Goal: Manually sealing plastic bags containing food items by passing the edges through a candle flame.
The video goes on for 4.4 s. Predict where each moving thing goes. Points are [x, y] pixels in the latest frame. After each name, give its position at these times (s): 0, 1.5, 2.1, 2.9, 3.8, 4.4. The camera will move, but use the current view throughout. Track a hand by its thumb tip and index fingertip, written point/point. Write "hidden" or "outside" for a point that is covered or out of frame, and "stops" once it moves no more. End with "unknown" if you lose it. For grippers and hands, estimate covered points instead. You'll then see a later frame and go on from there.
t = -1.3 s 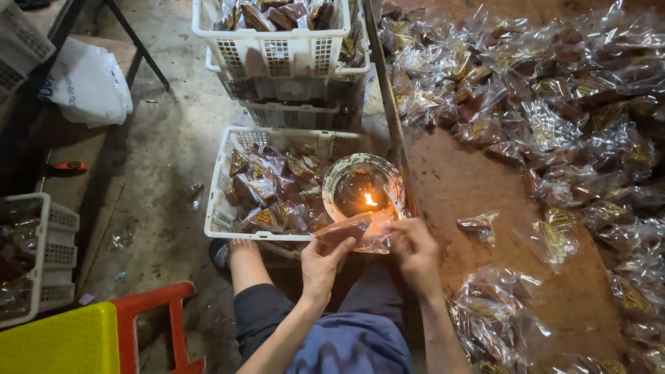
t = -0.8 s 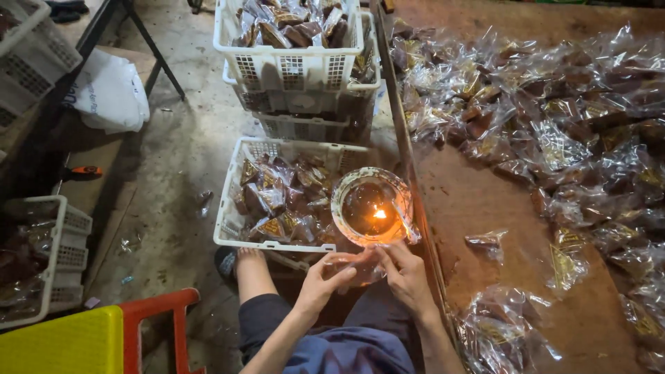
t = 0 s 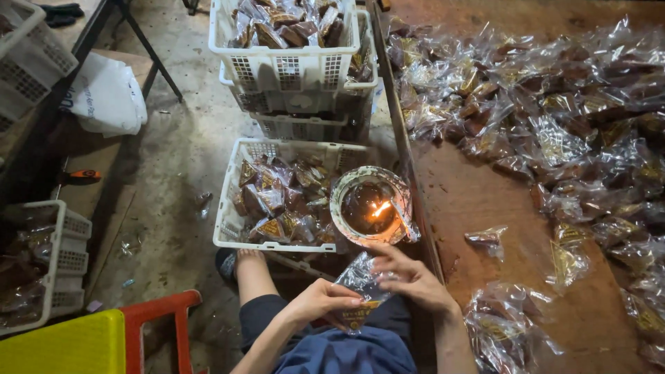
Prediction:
clear bag with brown food wedge: [359, 293] [364, 265] hidden hidden hidden hidden
clear bag with brown food wedge: [485, 240] [485, 240] [479, 245] [362, 260] [356, 273] [361, 298]
left hand: [360, 303]/[364, 302] [356, 257]/[364, 262] [321, 251]/[339, 257] [348, 259]/[360, 251] [361, 268]/[353, 247] [351, 277]/[369, 283]
right hand: [379, 288]/[369, 273] [360, 256]/[364, 232] [472, 251]/[480, 237] [387, 270]/[375, 274] [366, 267]/[365, 265] [376, 260]/[365, 265]

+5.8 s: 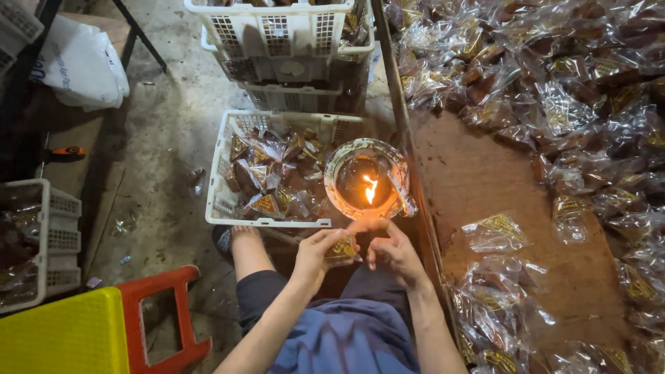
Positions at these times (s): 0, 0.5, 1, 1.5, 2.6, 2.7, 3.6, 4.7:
clear bag with brown food wedge: [342, 247] [369, 223] [358, 252] hidden hidden hidden hidden hidden
clear bag with brown food wedge: hidden hidden [497, 277] [497, 277] [357, 261] [355, 270] [358, 259] [341, 245]
left hand: [343, 232]/[346, 231] [350, 243]/[376, 262] [356, 233]/[360, 240] [312, 217]/[340, 224] [353, 236]/[362, 269] [351, 241]/[369, 247] [365, 263]/[367, 253] [343, 245]/[345, 236]
right hand: [370, 244]/[371, 227] [371, 201]/[364, 209] [356, 228]/[363, 200] [534, 248]/[535, 241] [372, 259]/[375, 236] [370, 258]/[364, 248] [372, 245]/[371, 244] [361, 234]/[357, 233]

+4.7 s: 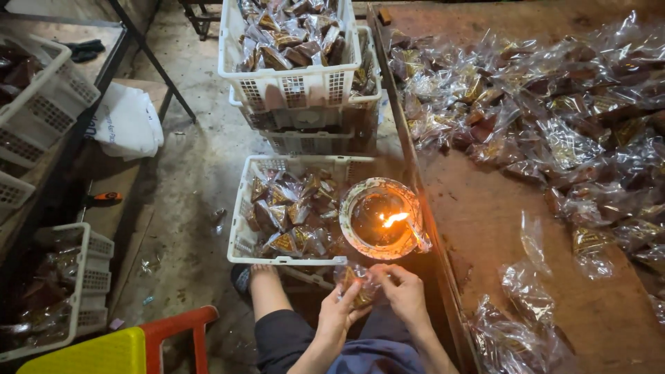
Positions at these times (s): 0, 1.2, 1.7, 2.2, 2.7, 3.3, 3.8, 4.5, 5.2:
clear bag with brown food wedge: [356, 283] [365, 309] [363, 285] [371, 265] [364, 260] hidden hidden hidden hidden
clear bag with brown food wedge: [527, 292] [527, 292] [527, 292] [527, 292] [527, 292] [521, 283] [500, 274] [376, 279] [385, 315]
left hand: [358, 283]/[360, 274] [365, 315]/[372, 320] [365, 283]/[366, 272] [366, 260]/[368, 268] [356, 260]/[365, 263] [331, 251]/[350, 250] [371, 274]/[384, 281] [379, 274]/[363, 286] [377, 336]/[391, 337]
right hand: [376, 272]/[371, 270] [382, 282]/[380, 257] [379, 274]/[389, 287] [368, 268]/[366, 252] [372, 251]/[368, 250] [499, 266]/[506, 259] [500, 266]/[515, 257] [382, 276]/[386, 277] [388, 286]/[378, 290]

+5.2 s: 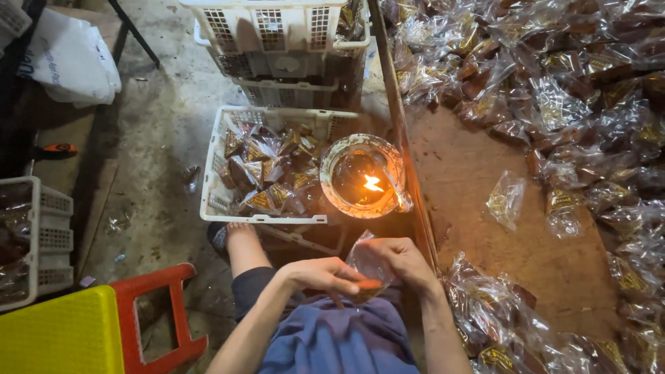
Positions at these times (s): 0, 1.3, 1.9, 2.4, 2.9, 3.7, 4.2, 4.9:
clear bag with brown food wedge: [367, 272] [350, 236] [353, 231] hidden hidden hidden hidden hidden
clear bag with brown food wedge: hidden hidden [472, 280] [472, 280] [487, 231] [359, 245] [378, 246] [371, 229]
left hand: [357, 293]/[371, 293] [349, 226]/[348, 232] [345, 226]/[354, 225] [309, 213]/[332, 217] [341, 228]/[358, 236] [370, 249]/[363, 231] [371, 253]/[375, 232] [355, 241]/[354, 234]
right hand: [370, 244]/[359, 248] [354, 222]/[343, 218] [350, 224]/[356, 204] [469, 277]/[493, 250] [474, 244]/[480, 244] [384, 228]/[383, 234] [381, 241]/[389, 260] [402, 218]/[402, 221]

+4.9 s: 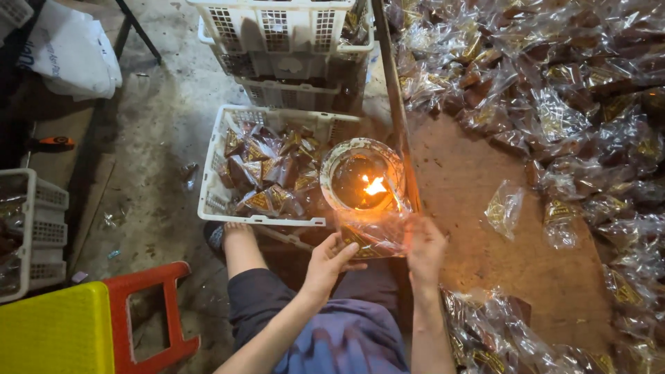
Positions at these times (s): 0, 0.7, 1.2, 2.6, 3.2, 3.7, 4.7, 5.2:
clear bag with brown food wedge: [372, 235] [361, 267] [358, 295] [345, 273] [347, 254] [345, 260] [352, 245] [300, 191]
left hand: [355, 246]/[354, 239] [352, 243]/[355, 260] [358, 300]/[361, 301] [353, 277]/[352, 275] [343, 244]/[345, 245] [341, 221]/[351, 224] [349, 228]/[354, 239] [288, 209]/[314, 210]
right hand: [403, 225]/[403, 228] [358, 251]/[357, 240] [352, 269]/[350, 276] [360, 262]/[352, 247] [364, 241]/[355, 229] [341, 243]/[342, 266] [354, 233]/[365, 211] [575, 262]/[581, 248]

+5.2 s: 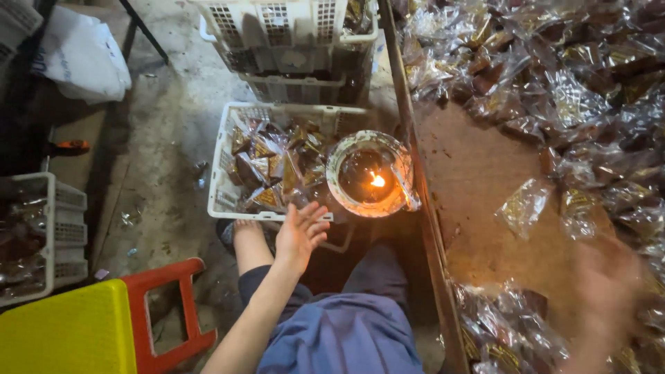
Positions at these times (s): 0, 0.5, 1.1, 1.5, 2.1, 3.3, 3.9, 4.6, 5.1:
flat clear bag with gold label: [524, 207] [524, 207] [480, 158] [474, 174] stops
clear bag with brown food wedge: hidden hidden hidden [488, 239] [504, 277] [362, 263] [372, 257] [364, 278] [358, 281]
left hand: [291, 205]/[318, 206] [304, 243]/[319, 244] [318, 247]/[330, 248] [256, 185]/[246, 179] [280, 189]/[273, 175] [378, 270]/[375, 261] [368, 257]/[364, 250] [361, 285]/[365, 284] [358, 283]/[360, 276]
right hand: [589, 250]/[596, 236] [634, 289]/[658, 284] [496, 183]/[505, 173] [480, 249]/[499, 219] [486, 282]/[514, 254] [378, 253]/[376, 255] [386, 248]/[388, 242] [391, 234]/[388, 217] [372, 278]/[362, 272]

